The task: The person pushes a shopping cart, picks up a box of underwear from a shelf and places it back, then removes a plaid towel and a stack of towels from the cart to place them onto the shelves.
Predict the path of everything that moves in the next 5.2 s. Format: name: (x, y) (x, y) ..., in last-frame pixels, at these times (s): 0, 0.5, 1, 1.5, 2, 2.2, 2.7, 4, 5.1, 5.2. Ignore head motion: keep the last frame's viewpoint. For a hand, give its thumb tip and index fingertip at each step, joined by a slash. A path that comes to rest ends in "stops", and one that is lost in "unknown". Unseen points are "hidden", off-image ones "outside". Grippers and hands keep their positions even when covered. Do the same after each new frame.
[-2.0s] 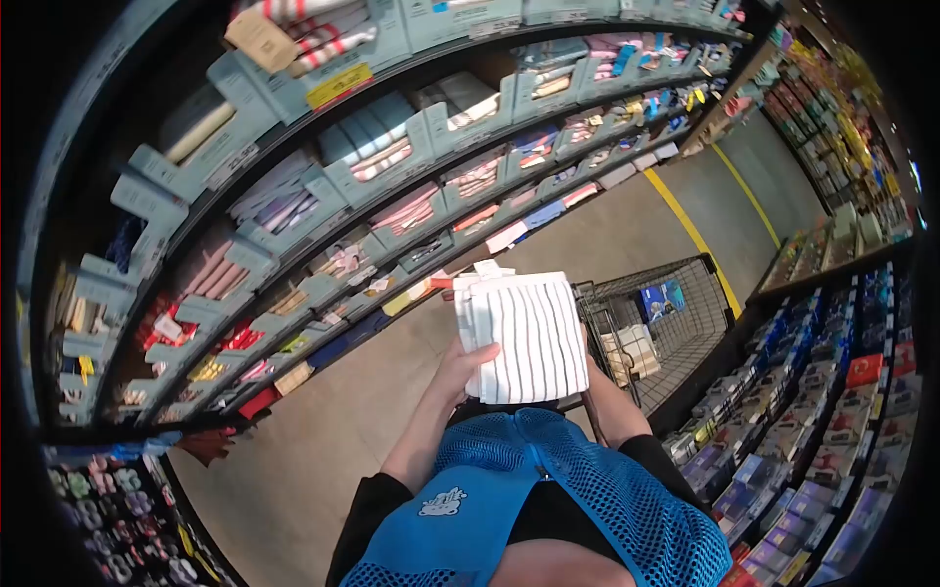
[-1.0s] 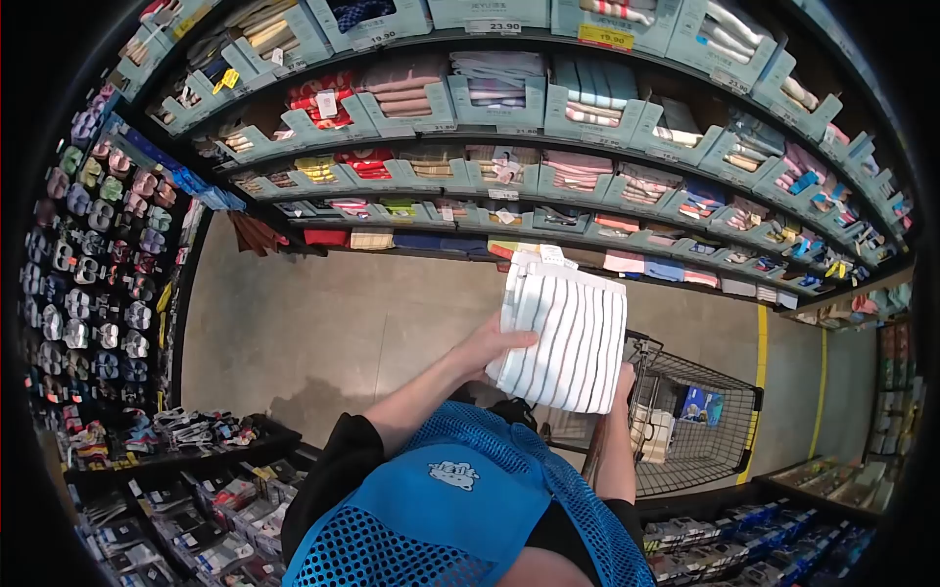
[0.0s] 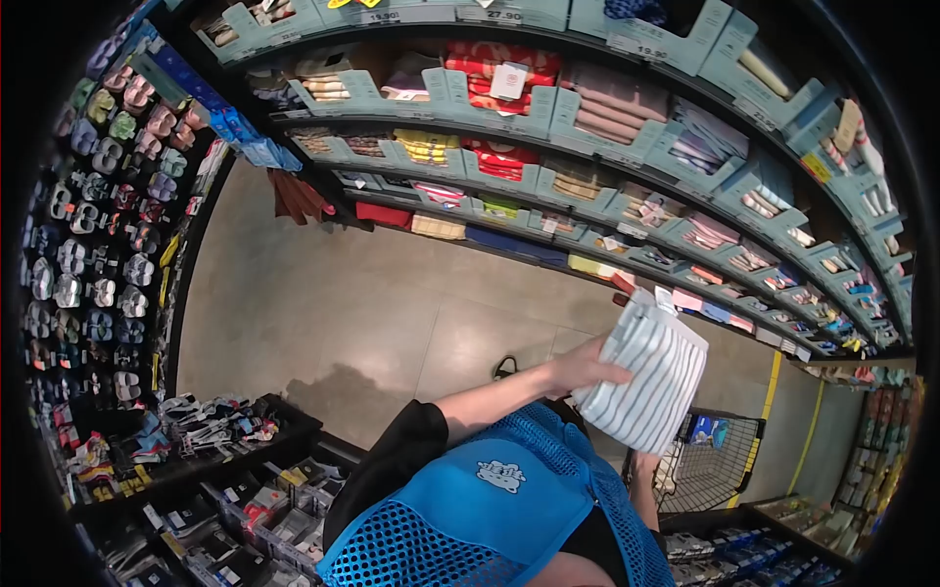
white striped towel stack: (646, 373) (686, 414) (684, 480) (693, 462) (703, 430) stops
yellow plaid towel stack: (665, 470) (665, 470) (665, 470) (665, 470) (665, 470) (619, 451) (616, 446) (483, 328) (336, 187) (336, 173)
black wire shopping cart: (705, 459) (711, 431) (716, 485) (697, 468) (693, 456) (690, 457) (691, 458) (669, 442) stops
left hand: (631, 378)/(645, 337) (660, 414)/(676, 396) (669, 459)/(676, 445) (624, 445)/(634, 434) (625, 444)/(633, 435) (625, 440)/(632, 433) (633, 439)/(633, 436) (396, 330)/(418, 319) (260, 164)/(267, 151) (255, 147)/(271, 132)
right hand: (647, 434)/(648, 430) (652, 464)/(636, 452) (679, 493)/(677, 477) (687, 462)/(690, 465) (689, 436)/(681, 433) (669, 461)/(675, 467) (646, 466)/(657, 462) (525, 352)/(508, 337) (327, 139)/(341, 137) (322, 131)/(330, 130)

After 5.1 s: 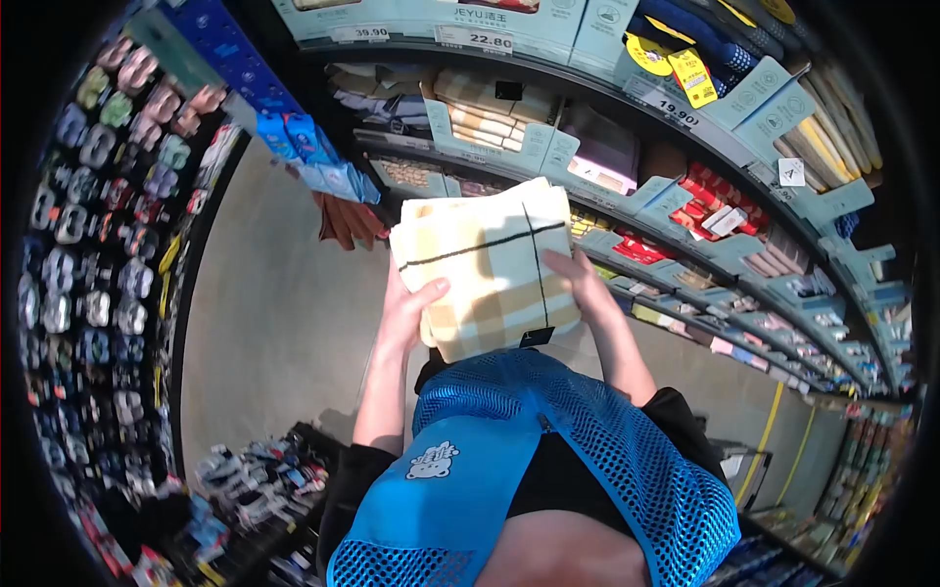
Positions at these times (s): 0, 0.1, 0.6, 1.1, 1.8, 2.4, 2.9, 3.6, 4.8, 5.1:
yellow plaid towel stack: (485, 270) (483, 250) (500, 152) (491, 124) (479, 114) (485, 111) (481, 102) (488, 98) stops
left hand: (444, 276)/(420, 230) (423, 237)/(423, 196) (424, 101)/(451, 86) (428, 98)/(423, 71) (431, 121)/(403, 67) (440, 95)/(444, 76) (447, 86)/(451, 61) (466, 73)/(462, 53) (460, 55)/(463, 42) (458, 71)/(460, 56)
right hand: (549, 251)/(540, 233) (545, 238)/(527, 219) (545, 158)/(548, 138) (539, 104)/(533, 95) (549, 78)/(560, 81) (547, 79)/(560, 70) (505, 111)/(546, 94) (502, 78)/(526, 67) (544, 73)/(557, 68) (539, 78)/(557, 72)

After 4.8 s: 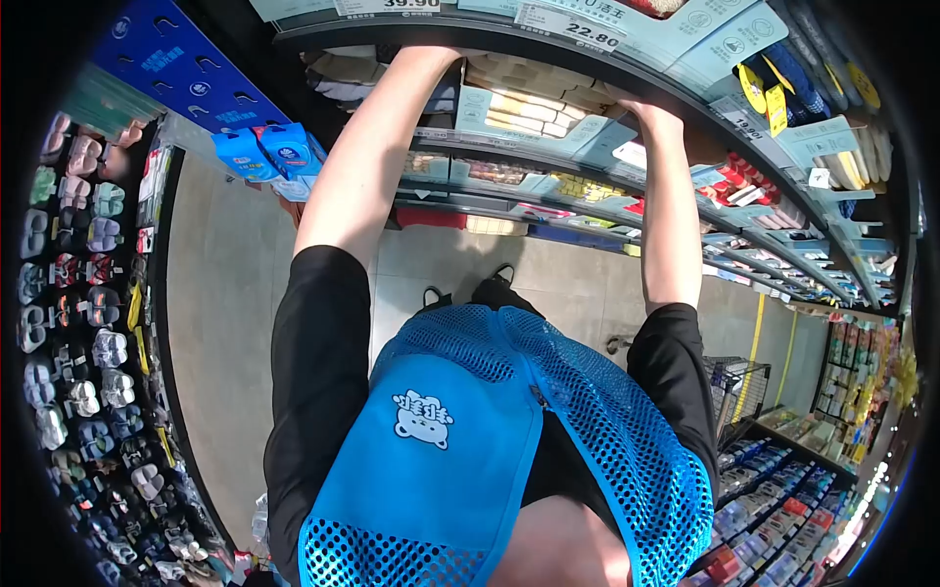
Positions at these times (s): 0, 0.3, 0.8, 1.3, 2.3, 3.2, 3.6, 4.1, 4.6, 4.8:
yellow plaid towel stack: (536, 82) (543, 83) (563, 91) (563, 91) hidden hidden hidden hidden hidden hidden
black wire shopping cart: (734, 393) (734, 393) (734, 393) (734, 393) (730, 413) (764, 391) (775, 380) (781, 373) stops
left hand: (505, 32)/(499, 13) (501, 51)/(491, 30) (512, 88)/(502, 65) (478, 322)/(470, 302) (727, 397)/(722, 391) (774, 374)/(771, 368) (782, 371)/(785, 367) (792, 371)/(790, 366) (795, 364)/(796, 363) (796, 364)/(795, 364)
right hand: (602, 58)/(611, 51) (600, 66)/(611, 56) (596, 125)/(618, 108) (623, 437)/(631, 428) (706, 472)/(700, 474) (757, 439)/(752, 442) (773, 429)/(768, 430) (781, 423)/(779, 424) (805, 392)/(801, 391) (793, 372)/(787, 373)

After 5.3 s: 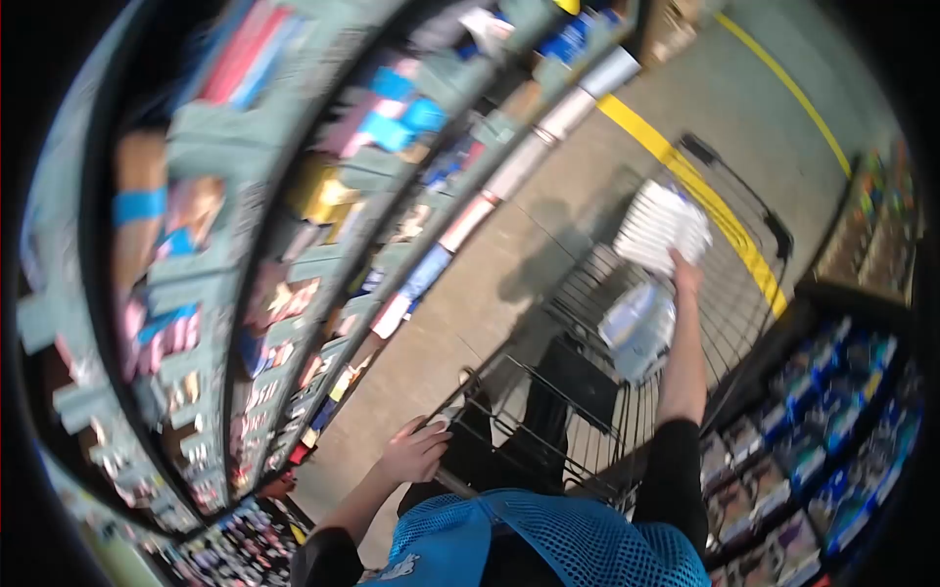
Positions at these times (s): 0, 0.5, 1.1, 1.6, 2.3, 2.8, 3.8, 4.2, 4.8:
white striped towel stack: (661, 229) (522, 472) (303, 530) (298, 527) (250, 499) (227, 489) (207, 483) (196, 475) (218, 488)
black wire shopping cart: (639, 316) (627, 373) (630, 352) stops
left hand: (437, 458)/(444, 446) (406, 474)/(413, 467) (270, 527)/(274, 513) (269, 538)/(276, 519) (229, 502)/(233, 486) (219, 507)/(219, 486) (211, 521)/(206, 493) (201, 501)/(199, 480) (224, 500)/(213, 482)
right hand: (670, 250)/(681, 253) (533, 531)/(573, 480) (302, 548)/(300, 529) (291, 528)/(295, 503) (246, 509)/(241, 490) (221, 497)/(220, 481) (205, 488)/(203, 469) (189, 485)/(184, 468) (213, 501)/(190, 494)

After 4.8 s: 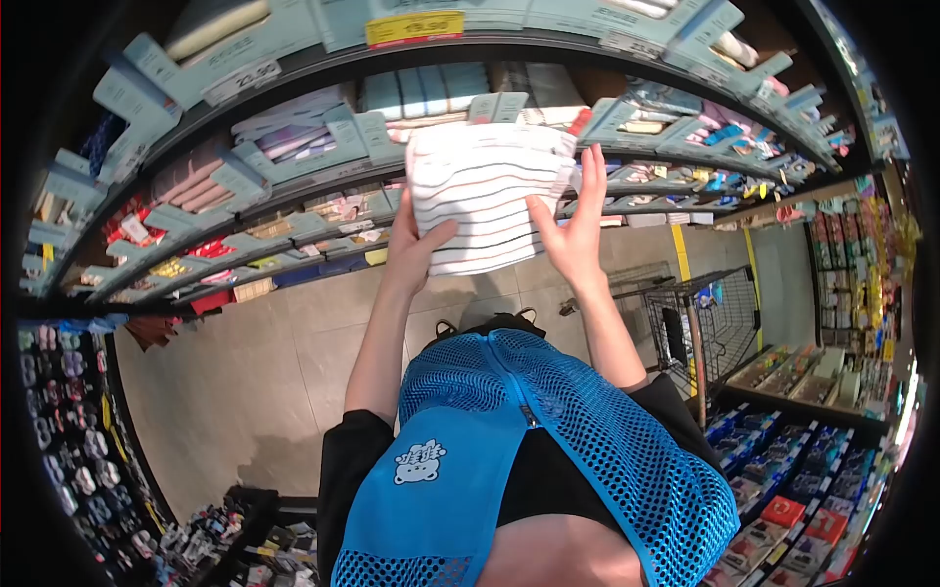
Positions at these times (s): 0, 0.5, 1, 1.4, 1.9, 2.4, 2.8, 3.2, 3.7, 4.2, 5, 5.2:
white striped towel stack: (488, 197) (462, 213) (430, 230) (421, 246) (414, 252) (403, 250) (399, 250) (429, 260) (453, 270) (554, 240) (616, 220) (622, 221)
left hand: (454, 223)/(428, 181) (430, 243)/(419, 193) (380, 227)/(368, 199) (373, 244)/(356, 215) (378, 243)/(361, 213) (384, 255)/(367, 227) (376, 272)/(356, 238) (386, 278)/(374, 233) (408, 265)/(406, 241) (545, 271)/(498, 226) (551, 263)/(529, 217) (555, 276)/(533, 218)
right hand: (533, 201)/(580, 151) (522, 203)/(531, 181) (489, 321)/(478, 317) (475, 344)/(467, 344) (455, 347)/(441, 328) (444, 359)/(427, 326) (437, 378)/(417, 352) (507, 236)/(491, 234) (504, 257)/(482, 250) (562, 261)/(552, 244) (657, 248)/(642, 225) (667, 249)/(648, 224)

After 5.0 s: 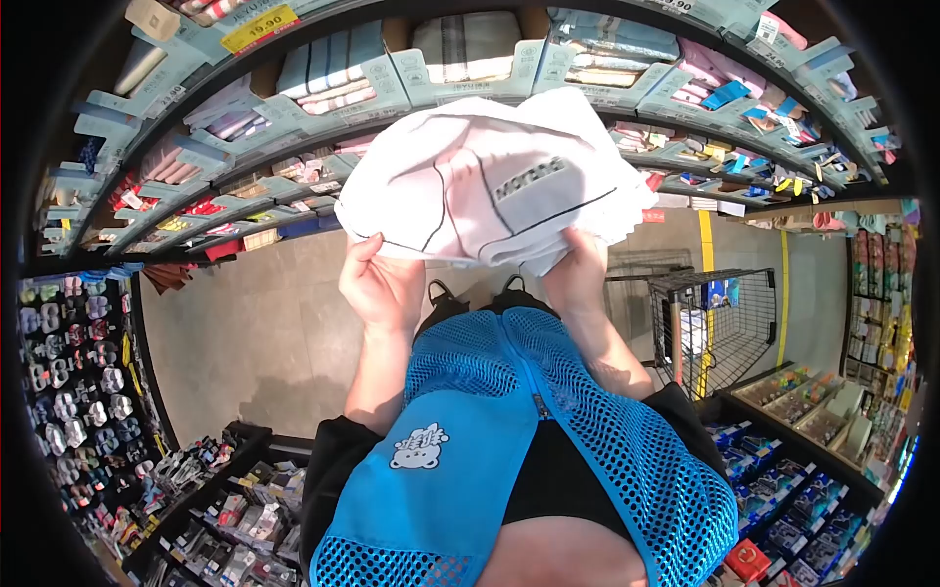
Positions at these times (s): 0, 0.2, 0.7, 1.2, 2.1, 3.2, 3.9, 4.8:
white striped towel stack: (492, 183) (491, 184) (460, 210) (394, 219) (380, 231) (281, 97) (295, 71) (326, 60)
left hand: (374, 235)/(369, 185) (364, 250)/(357, 187) (407, 235)/(400, 178) (312, 226)/(305, 186) (322, 213)/(347, 204) (230, 117)/(236, 104) (265, 104)/(250, 81) (287, 82)/(284, 76)
right hand: (568, 222)/(558, 192) (581, 224)/(563, 190) (495, 248)/(493, 202) (418, 242)/(421, 195) (410, 243)/(427, 197) (315, 49)/(322, 45) (320, 38)/(331, 17) (339, 55)/(371, 18)

